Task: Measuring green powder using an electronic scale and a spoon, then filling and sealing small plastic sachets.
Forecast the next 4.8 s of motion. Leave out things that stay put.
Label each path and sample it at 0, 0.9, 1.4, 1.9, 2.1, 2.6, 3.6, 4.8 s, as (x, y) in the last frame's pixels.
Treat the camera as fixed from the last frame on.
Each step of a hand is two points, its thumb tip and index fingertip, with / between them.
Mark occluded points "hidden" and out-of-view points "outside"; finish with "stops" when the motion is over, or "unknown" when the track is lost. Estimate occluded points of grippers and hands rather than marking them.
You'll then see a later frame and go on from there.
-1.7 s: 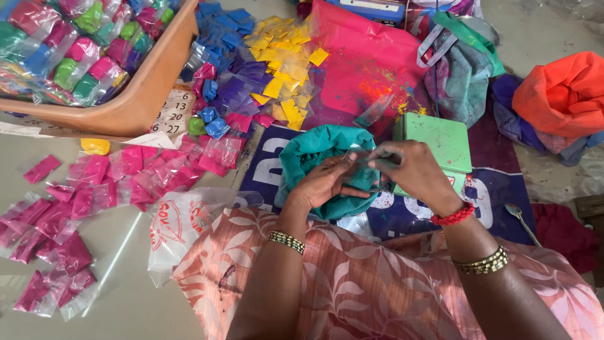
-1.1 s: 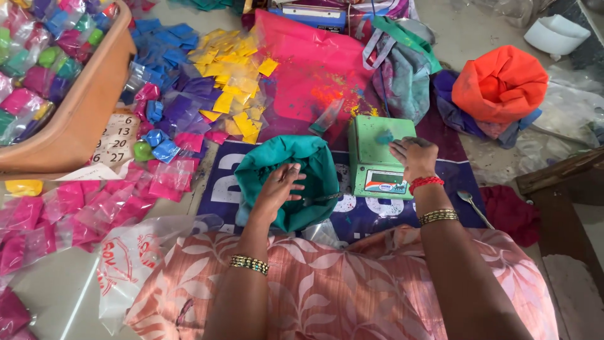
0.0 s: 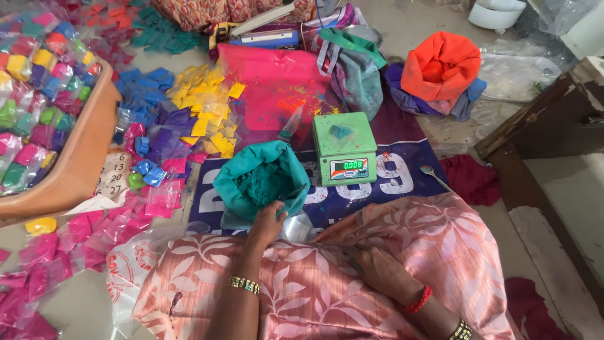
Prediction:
small clear sachet of green powder: (340, 132) (340, 132) (340, 132) (340, 132) (340, 132) (338, 117) (247, 96) hidden
left hand: (286, 213)/(282, 204) (335, 244)/(329, 243) (339, 248)/(332, 242) (283, 205)/(271, 189) (269, 190)/(263, 180) (272, 187)/(271, 181) (285, 205)/(281, 195) (304, 221)/(301, 218)
right hand: (355, 263)/(345, 249) (341, 325)/(318, 296) (355, 259)/(355, 247) (431, 154)/(443, 136) (359, 156)/(355, 137) (340, 117)/(337, 113) (276, 180)/(269, 171) (313, 200)/(305, 191)

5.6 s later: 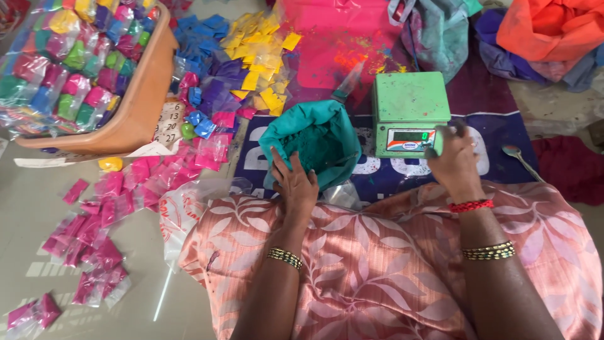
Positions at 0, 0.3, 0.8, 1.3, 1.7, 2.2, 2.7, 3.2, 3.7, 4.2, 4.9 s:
left hand: (311, 173)/(293, 151) (316, 173)/(306, 158) (340, 193)/(336, 186) (335, 198)/(329, 182) (329, 194)/(323, 173) (329, 197)/(320, 175) (331, 197)/(322, 174) (332, 198)/(322, 176) (328, 196)/(316, 185) (318, 197)/(318, 178) (331, 197)/(327, 195)
right hand: (432, 148)/(445, 120) (422, 152)/(426, 133) (414, 130)/(408, 126) (396, 138)/(395, 133) (406, 130)/(401, 127) (407, 129)/(407, 117) (397, 135)/(395, 122) (372, 152)/(372, 136) (414, 125)/(444, 86) (355, 185)/(353, 172) (348, 197)/(349, 190)

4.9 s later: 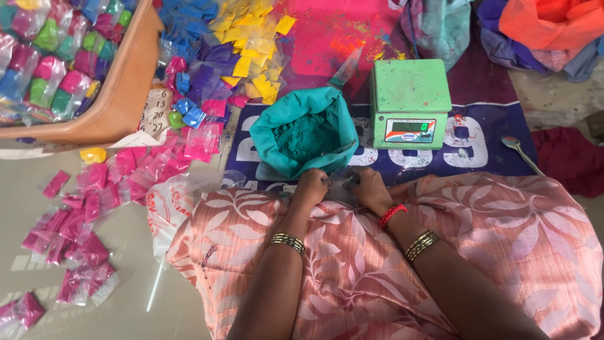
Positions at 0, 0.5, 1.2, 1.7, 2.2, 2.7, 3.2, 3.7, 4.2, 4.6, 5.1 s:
empty clear plastic sachet: (338, 187) (351, 166) (346, 156) (343, 154) (343, 152) (351, 140) (360, 153) (360, 152) (361, 153) (366, 152) (362, 149)
left hand: (329, 183)/(326, 182) (326, 187)/(319, 175) (337, 162)/(341, 166) (337, 159)/(335, 167) (340, 159)/(338, 168) (344, 144)/(341, 154) (358, 155)/(345, 142) (351, 153)/(356, 155) (352, 154)/(353, 158) stops
right hand: (347, 184)/(348, 176) (369, 159)/(366, 159) (398, 138)/(398, 121) (421, 191)/(406, 171) (453, 104)/(481, 57) (377, 151)/(376, 135) (376, 152)/(381, 143) (374, 153)/(385, 144) (377, 155)/(379, 145) (374, 154)/(383, 145) (382, 150)/(380, 142)

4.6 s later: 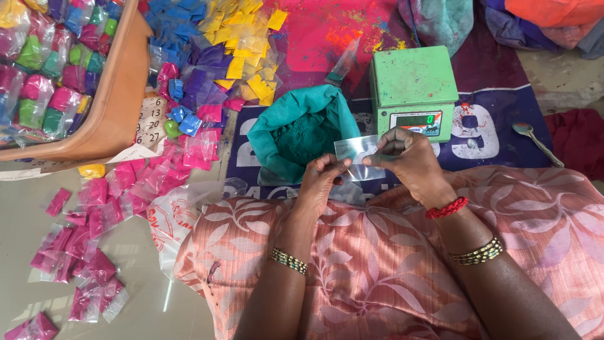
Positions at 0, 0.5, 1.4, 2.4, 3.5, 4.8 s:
left hand: (348, 162)/(344, 169) (344, 159)/(343, 165) (357, 158)/(337, 149) (357, 179)/(360, 159) (372, 186)/(358, 153) (368, 174)/(344, 146)
right hand: (368, 161)/(377, 150) (375, 157)/(373, 148) (369, 163)/(375, 154) (365, 178)/(364, 173) (370, 174)/(368, 165) (371, 156)/(356, 146)

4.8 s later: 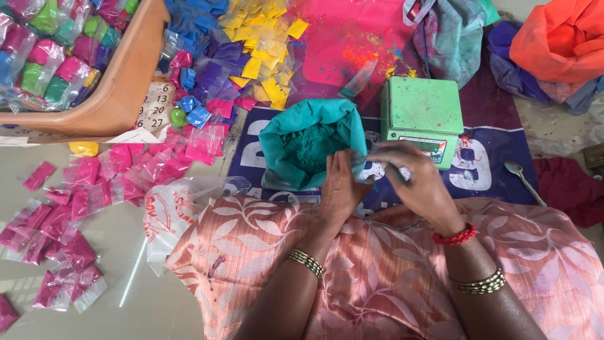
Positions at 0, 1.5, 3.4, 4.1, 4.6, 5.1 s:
empty clear plastic sachet: (366, 164) (360, 168) (343, 179) (345, 180) (349, 181) (350, 169)
left hand: (371, 183)/(353, 153) (359, 178)/(348, 149) (357, 181)/(340, 162) (357, 181)/(340, 162) (361, 181)/(345, 160) (359, 175)/(345, 153)
right hand: (385, 165)/(373, 153) (368, 174)/(360, 159) unknown

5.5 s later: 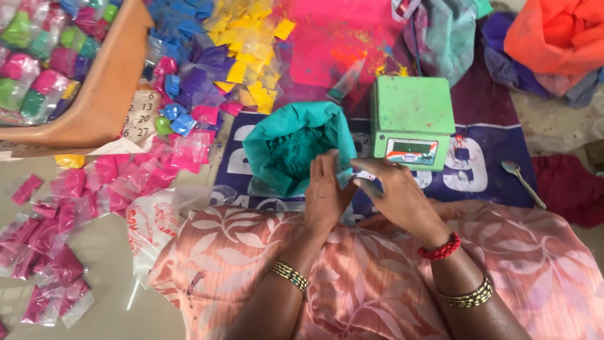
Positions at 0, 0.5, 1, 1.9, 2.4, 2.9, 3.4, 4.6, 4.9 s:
empty clear plastic sachet: (343, 170) (350, 175) (349, 173) (338, 172) (357, 177) (358, 175) (368, 179) (362, 174) (322, 141)
left hand: (353, 181)/(335, 151) (365, 187)/(333, 144) (349, 170)/(343, 161) (332, 171)/(332, 165) (347, 190)/(353, 156) (346, 189)/(350, 155) (358, 191)/(365, 156) (363, 190)/(350, 160) (336, 152)/(312, 126)
right hand: (358, 181)/(353, 159) (367, 173)/(366, 163) (364, 175)/(364, 163) (353, 205)/(346, 193) (358, 187)/(353, 177) (366, 186)/(356, 176) (367, 187)/(364, 182) (380, 173)/(368, 165) (366, 162)/(361, 152)

